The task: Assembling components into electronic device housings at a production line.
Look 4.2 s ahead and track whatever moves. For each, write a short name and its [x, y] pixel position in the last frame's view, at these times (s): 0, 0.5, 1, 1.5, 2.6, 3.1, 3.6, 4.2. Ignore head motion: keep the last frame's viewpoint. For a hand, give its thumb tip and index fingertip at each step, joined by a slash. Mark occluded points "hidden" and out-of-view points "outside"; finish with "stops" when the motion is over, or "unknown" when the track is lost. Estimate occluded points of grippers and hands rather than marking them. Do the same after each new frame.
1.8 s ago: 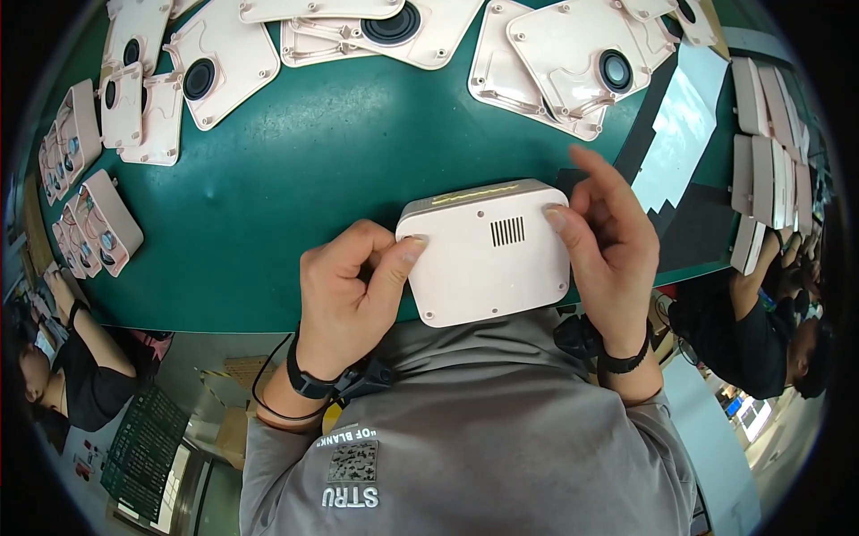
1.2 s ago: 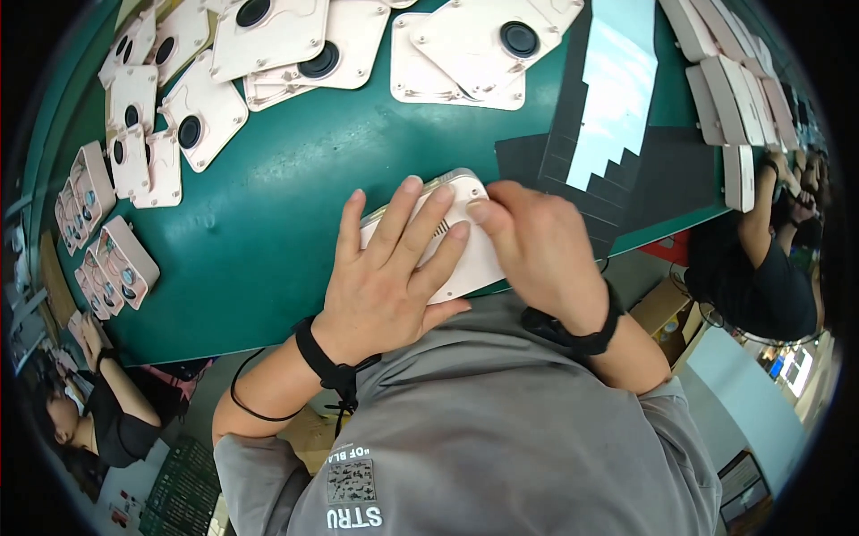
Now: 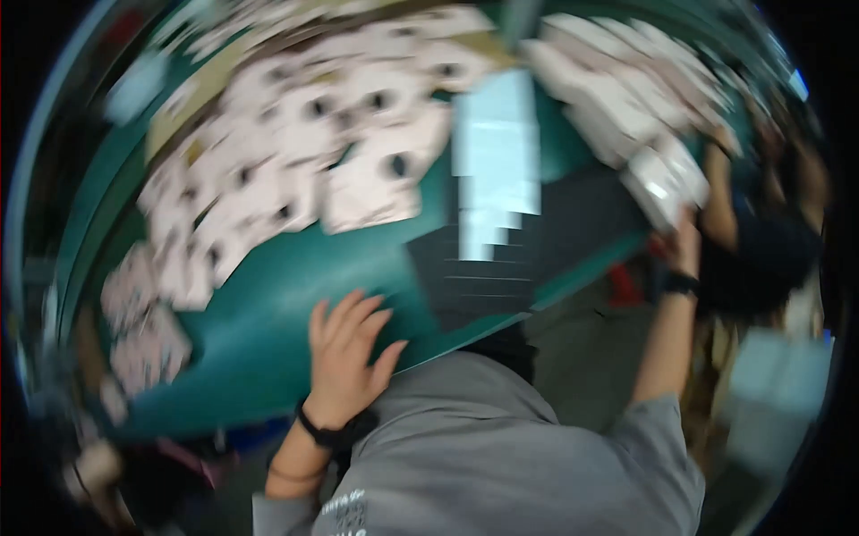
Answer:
pink back cover: [668, 177] [688, 176] stops
pink speaker housing: [161, 346] [161, 346] [161, 346] [203, 323] [336, 326] [359, 310] [377, 284] [381, 279]
pink speaker housing: [149, 341] [149, 341] [163, 334] [189, 339] [263, 332] stops
pink speaker housing: [135, 349] [135, 349] [141, 345] [157, 341] [217, 327] stops
pink speaker housing: [124, 354] [124, 354] [126, 353] [136, 354] [185, 338] stops
black tape strip: hidden hidden hidden hidden hidden hidden [495, 172] [421, 251]
left hand: [397, 346]/[385, 316] [172, 330]/[148, 342] [137, 333]/[125, 350] [155, 326]/[141, 342] [329, 351]/[302, 338] [395, 343]/[383, 349] [352, 328]/[349, 313] [416, 308]/[386, 292]
right hand: [687, 202]/[670, 208] [718, 183]/[709, 186] [421, 309]/[419, 292] [234, 363]/[216, 329] [492, 185]/[491, 168] [494, 171]/[497, 168] [491, 172]/[495, 168] [433, 228]/[432, 237]

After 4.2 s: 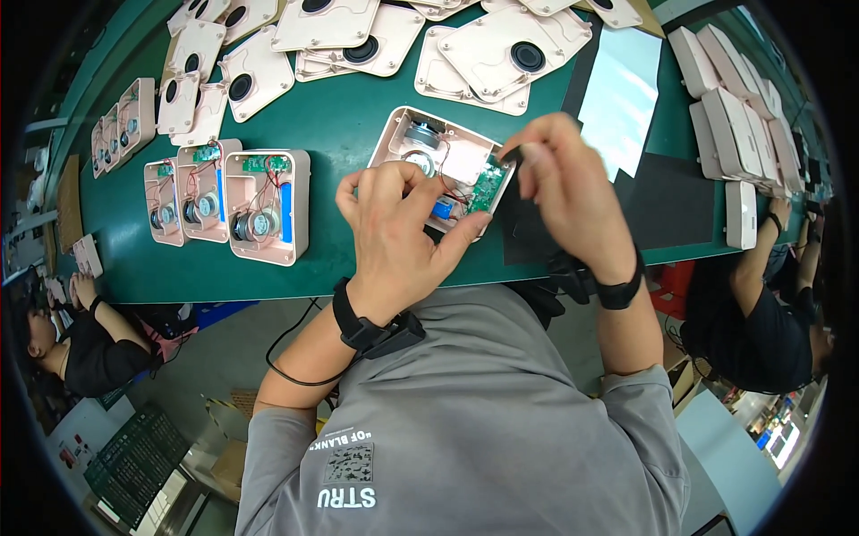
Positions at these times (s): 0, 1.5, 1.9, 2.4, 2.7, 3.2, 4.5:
pink speaker housing: [440, 172] [466, 173] [460, 175] [468, 178] [439, 185] stops
black tape strip: [510, 157] hidden hidden hidden hidden [465, 209] [460, 210]
left hand: [476, 220]/[445, 190] [479, 217]/[469, 216] [475, 216]/[465, 217] [477, 211]/[465, 212] [450, 218]/[446, 203] [454, 220]/[451, 207] [445, 220]/[448, 208]
right hand: [538, 137]/[526, 146] [493, 196]/[490, 189] [485, 188]/[484, 183] [496, 200]/[488, 191] [478, 207]/[467, 194] [479, 210]/[470, 188] [478, 210]/[472, 196]

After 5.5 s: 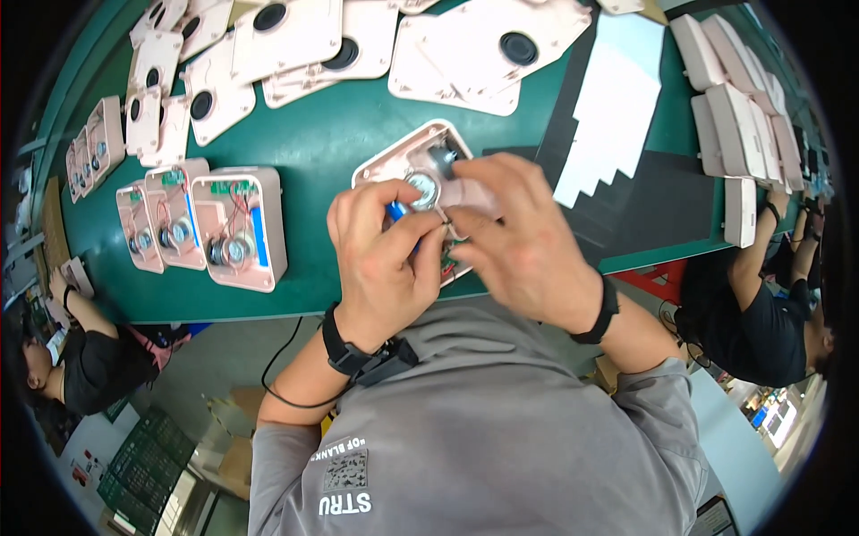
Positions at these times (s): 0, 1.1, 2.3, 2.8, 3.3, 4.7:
pink speaker housing: [419, 198] [445, 197] [450, 196] [446, 197] [451, 200] [436, 215]
pink back cover: [486, 43] [568, 131] [571, 147] [571, 147] [571, 147] [493, 329]
black tape strip: [447, 230] [457, 198] stops
left hand: [434, 233]/[436, 220] [453, 260]/[405, 150] [455, 206]/[455, 197] [454, 206]/[454, 198] [450, 210]/[454, 201] [432, 341]/[423, 302]
right hand: [468, 243]/[462, 212] [559, 155]/[561, 146] [487, 216]/[482, 203] [493, 220]/[482, 209] [480, 199]/[482, 185] [533, 311]/[510, 304]

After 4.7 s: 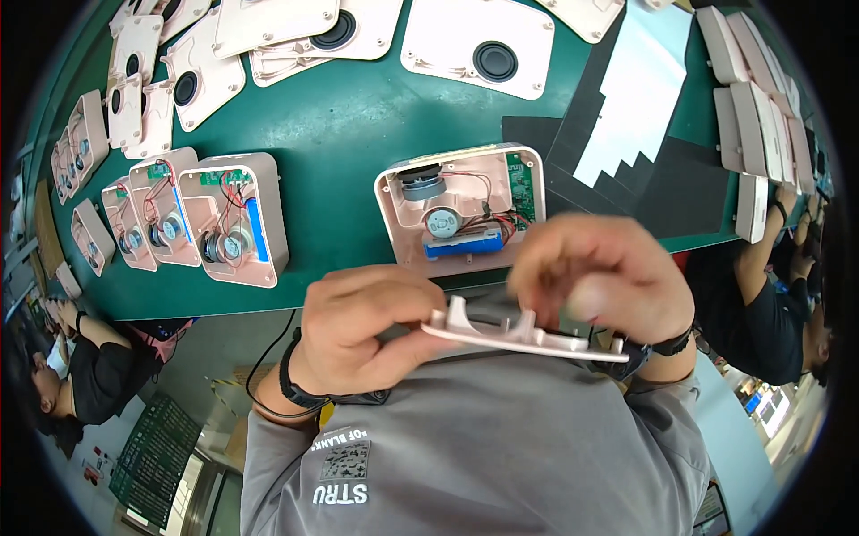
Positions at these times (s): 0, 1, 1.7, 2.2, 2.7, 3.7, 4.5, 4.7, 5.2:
pink speaker housing: [462, 210] [446, 159] [470, 183] [463, 212] [471, 220] [748, 203] [756, 213] stops
pink speaker housing: [234, 220] [234, 220] [234, 220] [234, 220] [234, 220] [239, 213] [409, 185] [418, 185] [430, 185]
pink back cover: [523, 340] [458, 209] [485, 213] [482, 221] [491, 228] [757, 206] [766, 215] stops
left hand: [452, 343]/[443, 303] [395, 214]/[393, 230] [470, 279]/[485, 200] [450, 264]/[459, 187] [444, 249]/[452, 173] [305, 240]/[252, 219] [387, 254]/[396, 246] [391, 249]/[400, 239] [436, 223]/[415, 197]
right hand: [569, 325]/[541, 311] [526, 176]/[520, 152] [509, 163]/[522, 147] [466, 173]/[496, 177] [465, 184]/[495, 182] [759, 233]/[741, 228] [599, 172]/[603, 158] [601, 180]/[605, 169] [605, 183]/[610, 176]

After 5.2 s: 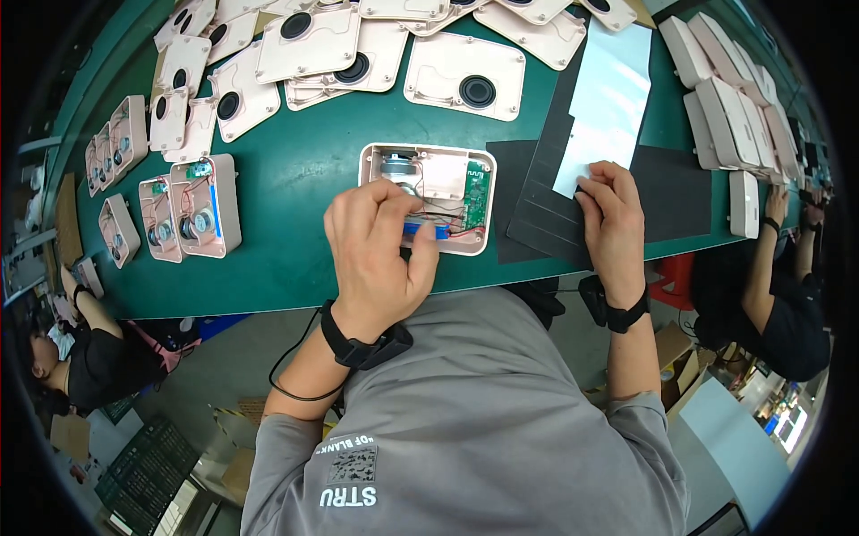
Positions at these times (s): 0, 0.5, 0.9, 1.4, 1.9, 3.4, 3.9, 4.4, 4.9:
pink speaker housing: [427, 198] [442, 182] [444, 184] [419, 196] [423, 196] [422, 199] [425, 201] stops
black tape strip: [581, 196] [590, 196] [499, 194] [436, 225] hidden [426, 214] [430, 226] stops
left hand: [431, 228]/[413, 203] [459, 200]/[438, 201] [456, 201]/[444, 206] [428, 231]/[422, 224] [423, 230]/[425, 219] [420, 230]/[419, 222] stops
right hand: [584, 193]/[588, 186] [601, 195]/[601, 191] [515, 193]/[511, 198] [462, 212]/[455, 205] [455, 215]/[453, 208] [449, 217]/[439, 208] [450, 230]/[446, 220] stops

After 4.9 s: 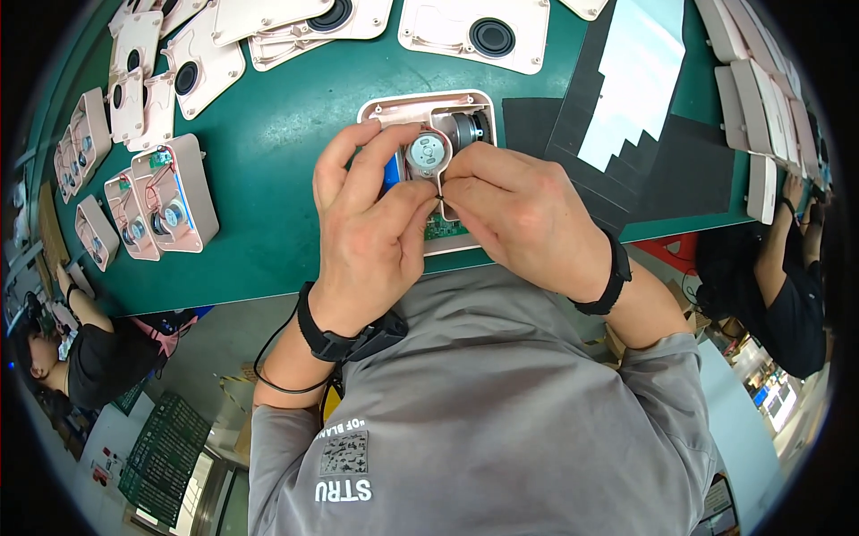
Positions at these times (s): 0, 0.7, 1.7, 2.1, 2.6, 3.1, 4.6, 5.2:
pink speaker housing: [428, 173] [416, 174] [425, 168] [426, 166] [431, 168] [442, 162] [437, 165] [445, 181]
pink back cover: [474, 25] [474, 25] [474, 25] [474, 25] [474, 25] [474, 25] [506, 46] [587, 139]
black tape strip: [439, 198] [439, 185] [445, 168] [450, 162] hidden hidden hidden hidden
left hand: [417, 203]/[426, 190] [431, 235]/[334, 139] [427, 197]/[376, 94] [424, 178]/[390, 100] [422, 178]/[405, 130] [427, 178]/[444, 158] [416, 176]/[409, 115] [427, 200]/[420, 135]
right hand: [462, 208]/[454, 197] [492, 140]/[480, 122] [453, 212]/[450, 198] [464, 195]/[459, 182] [462, 172]/[458, 152] [490, 189]/[485, 143] [522, 54]/[532, 46] [626, 115]/[618, 102]

